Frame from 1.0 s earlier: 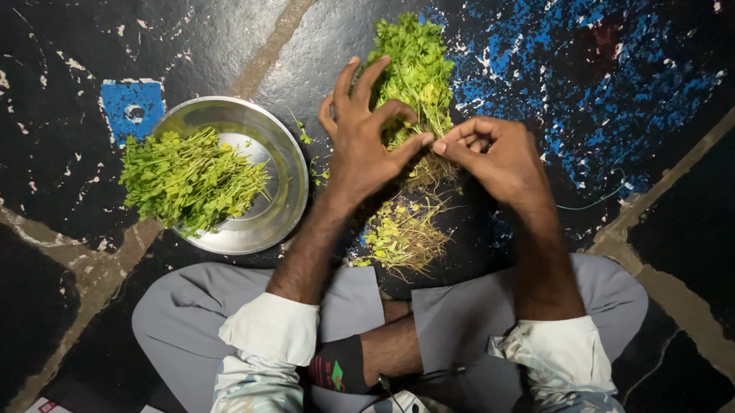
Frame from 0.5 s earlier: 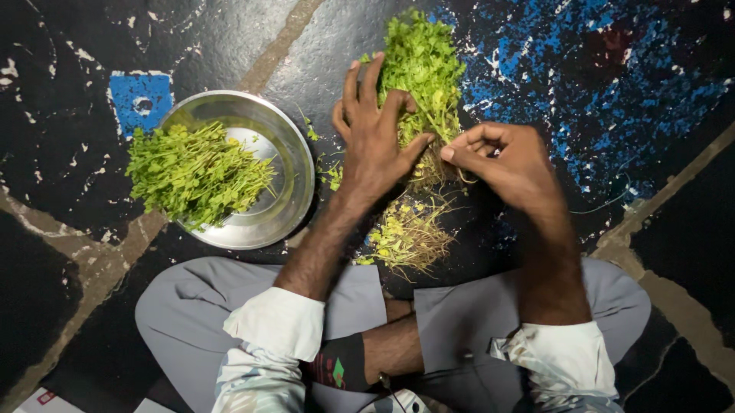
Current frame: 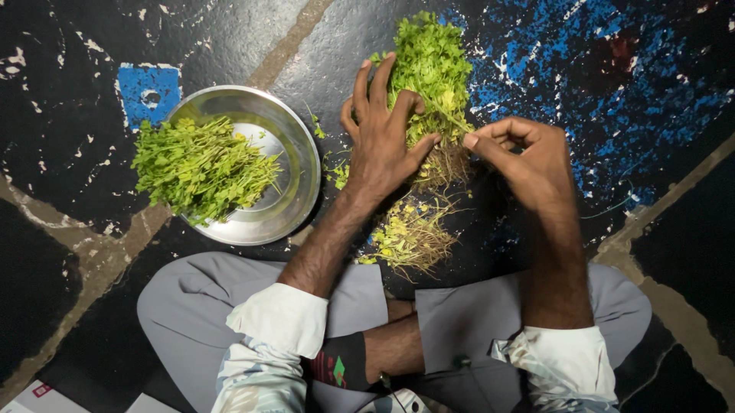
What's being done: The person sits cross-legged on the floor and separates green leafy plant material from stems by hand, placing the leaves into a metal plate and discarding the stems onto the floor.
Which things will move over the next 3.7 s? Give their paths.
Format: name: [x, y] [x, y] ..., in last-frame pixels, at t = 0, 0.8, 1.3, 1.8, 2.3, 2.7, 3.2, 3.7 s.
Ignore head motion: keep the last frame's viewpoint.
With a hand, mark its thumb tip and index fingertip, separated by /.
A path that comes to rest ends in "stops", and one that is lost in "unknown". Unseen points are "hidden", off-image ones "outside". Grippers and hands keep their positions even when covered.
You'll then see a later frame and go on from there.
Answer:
single coriander sprig: [446, 116] [432, 117] [432, 118] [456, 89] [520, 76] [478, 77] [430, 98] [428, 86]
left hand: [439, 139]/[416, 110] [452, 141]/[439, 133] [451, 142]/[435, 133] [452, 139]/[434, 133] [453, 141]/[434, 133] [450, 125]/[442, 104] [430, 107]/[435, 102] [430, 94]/[442, 64]
right hand: [471, 140]/[475, 139] [463, 143]/[465, 141] [465, 145]/[466, 143] [496, 124]/[496, 122] [542, 117]/[532, 116] [502, 126]/[489, 127] [472, 133]/[469, 131] [463, 128]/[470, 116]

